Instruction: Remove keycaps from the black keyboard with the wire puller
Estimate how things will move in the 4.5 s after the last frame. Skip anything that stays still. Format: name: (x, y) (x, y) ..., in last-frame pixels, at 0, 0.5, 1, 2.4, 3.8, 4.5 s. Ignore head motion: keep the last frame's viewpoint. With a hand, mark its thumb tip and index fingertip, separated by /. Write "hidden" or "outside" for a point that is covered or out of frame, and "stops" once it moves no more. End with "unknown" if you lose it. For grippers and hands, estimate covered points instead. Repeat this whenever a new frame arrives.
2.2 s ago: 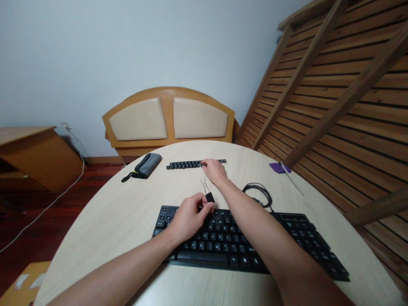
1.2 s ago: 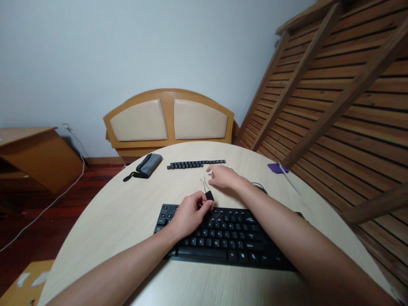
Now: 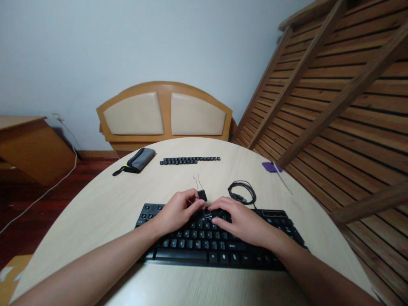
black keycap: hidden hidden hidden (208, 213) (207, 163) (200, 161)
right hand: (214, 220)/(208, 212) (214, 219)/(209, 215) (211, 220)/(209, 217) (209, 218)/(206, 211) (208, 165)/(207, 162) (202, 162)/(199, 160)

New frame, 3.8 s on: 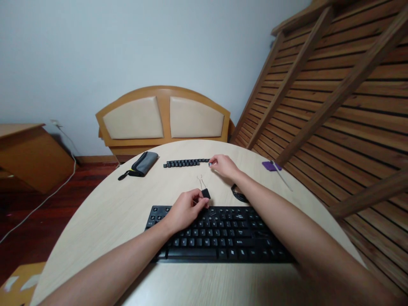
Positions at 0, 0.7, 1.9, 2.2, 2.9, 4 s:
wire keycap puller: (205, 194) (206, 194) (206, 195) (209, 197) (206, 193) (211, 201)
black keyboard: (222, 235) (222, 235) (224, 235) (226, 234) (216, 235) (213, 234)
left hand: (209, 198)/(207, 206) (209, 199)/(207, 207) (210, 200)/(208, 207) (210, 203)/(206, 209) (210, 198)/(208, 205) (213, 206)/(208, 214)
right hand: (211, 166)/(209, 163) (205, 164)/(202, 161) (229, 228)/(218, 210) (228, 229)/(217, 210) (217, 226)/(212, 211) (215, 220)/(214, 216)

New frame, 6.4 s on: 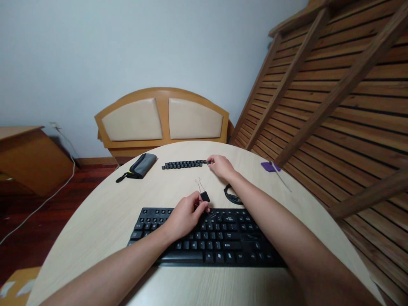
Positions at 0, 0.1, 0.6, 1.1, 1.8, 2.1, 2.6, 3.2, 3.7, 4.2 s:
wire keycap puller: (205, 196) (204, 196) (205, 197) (205, 197) (205, 197) (205, 197) (209, 199) (207, 199) (212, 207) (211, 204)
left hand: (209, 202)/(207, 208) (209, 202)/(207, 207) (209, 203)/(207, 208) (209, 203)/(207, 209) (209, 203)/(208, 208) (209, 202)/(208, 209) (211, 206)/(208, 212) (211, 204)/(209, 212) (213, 213)/(208, 219) (212, 210)/(209, 217)
right hand: (210, 165)/(207, 163) (209, 165)/(206, 163) (207, 166)/(204, 163) (207, 166)/(204, 163) (212, 182)/(211, 175) (224, 229)/(218, 211) (225, 240)/(216, 215) (217, 231)/(211, 215) (216, 228)/(213, 219) (215, 222)/(213, 219)

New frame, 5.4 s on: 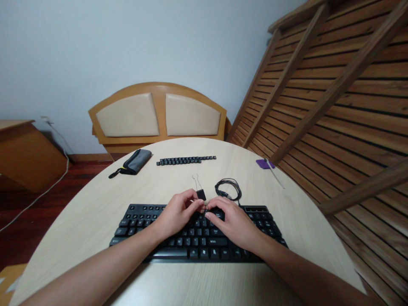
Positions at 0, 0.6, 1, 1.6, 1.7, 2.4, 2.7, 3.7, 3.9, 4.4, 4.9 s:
black keycap: (206, 210) (206, 212) (205, 212) (213, 191) (212, 182) (205, 160) (203, 161) (203, 161) (203, 161) hidden hidden
right hand: (207, 214)/(206, 212) (208, 215)/(206, 210) (206, 214)/(203, 211) (213, 194)/(210, 188) (212, 185)/(209, 180) (206, 163)/(204, 161) (206, 162)/(203, 160) (205, 162)/(203, 159) (204, 162)/(201, 158) (196, 162)/(191, 158) (194, 162)/(191, 160)

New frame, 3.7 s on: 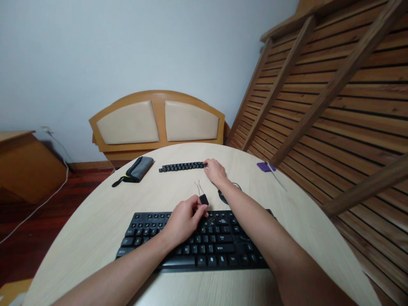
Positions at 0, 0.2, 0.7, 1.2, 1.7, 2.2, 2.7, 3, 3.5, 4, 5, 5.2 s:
wire keycap puller: (203, 200) (203, 200) (204, 199) (203, 199) (203, 200) (204, 202) (211, 208) (202, 205) (202, 204) (195, 211) stops
left hand: (207, 205)/(204, 212) (207, 205)/(204, 212) (207, 204)/(205, 211) (207, 204)/(204, 212) (207, 205)/(205, 212) (209, 207)/(207, 213) (213, 216)/(208, 219) (207, 212)/(202, 218) (206, 211)/(201, 220) (202, 213)/(202, 222) (206, 216)/(207, 221) (208, 212)/(209, 222)
right hand: (207, 167)/(204, 164) (206, 167)/(203, 164) (198, 168)/(193, 164) (196, 168)/(193, 165) (201, 170)/(196, 164) (229, 235)/(217, 210) (224, 247)/(213, 217) (217, 239)/(211, 218) (215, 227)/(211, 222) stops

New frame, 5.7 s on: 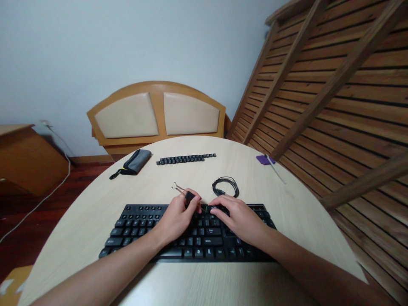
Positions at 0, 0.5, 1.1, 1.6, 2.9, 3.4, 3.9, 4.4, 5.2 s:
black keyboard: (194, 233) (194, 233) (194, 233) (194, 233) (182, 234) (171, 233) stops
wide black keycap: (211, 208) (212, 166) (208, 157) stops
right hand: (212, 209)/(209, 207) (212, 167)/(210, 166) (210, 159)/(208, 158) (209, 159)/(207, 157) (220, 245)/(211, 205) (204, 225)/(199, 208) (202, 220)/(201, 213) (203, 215)/(203, 214) (205, 211)/(205, 208)

